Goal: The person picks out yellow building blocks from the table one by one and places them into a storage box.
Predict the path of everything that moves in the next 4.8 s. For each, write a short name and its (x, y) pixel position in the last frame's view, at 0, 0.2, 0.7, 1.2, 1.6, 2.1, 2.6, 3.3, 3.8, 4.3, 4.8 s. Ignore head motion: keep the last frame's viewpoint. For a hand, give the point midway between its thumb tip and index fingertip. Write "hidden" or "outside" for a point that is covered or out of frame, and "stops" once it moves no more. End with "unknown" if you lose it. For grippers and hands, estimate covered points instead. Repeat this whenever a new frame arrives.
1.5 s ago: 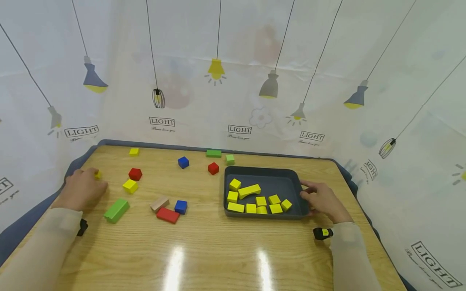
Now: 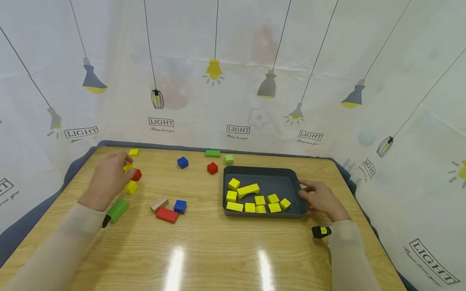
yellow block: (129, 168) (143, 167) (188, 170) (227, 182) (244, 192) (245, 198) stops
left hand: (140, 167) (153, 166) (195, 170) (232, 182) (248, 193) (249, 195) (228, 185) (169, 172) (144, 178) stops

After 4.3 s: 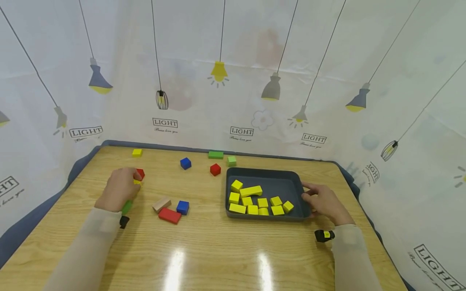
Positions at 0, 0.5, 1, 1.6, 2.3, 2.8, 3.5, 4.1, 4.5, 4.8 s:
yellow cube: (136, 183) (138, 182) (156, 175) (188, 172) (227, 173) (241, 173) (247, 179) stops
left hand: (144, 182) (146, 181) (164, 176) (196, 171) (230, 173) (245, 173) (245, 172) (189, 154) (158, 154) (156, 160)

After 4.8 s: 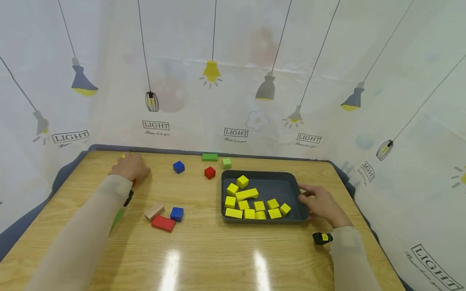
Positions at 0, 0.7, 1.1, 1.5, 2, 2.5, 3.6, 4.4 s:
yellow block: (125, 157) (139, 163) (147, 166) (155, 164) (176, 161) (210, 164) (266, 186) (266, 196)
left hand: (147, 164) (150, 164) (153, 168) (163, 165) (184, 162) (215, 165) (264, 187) (265, 192)

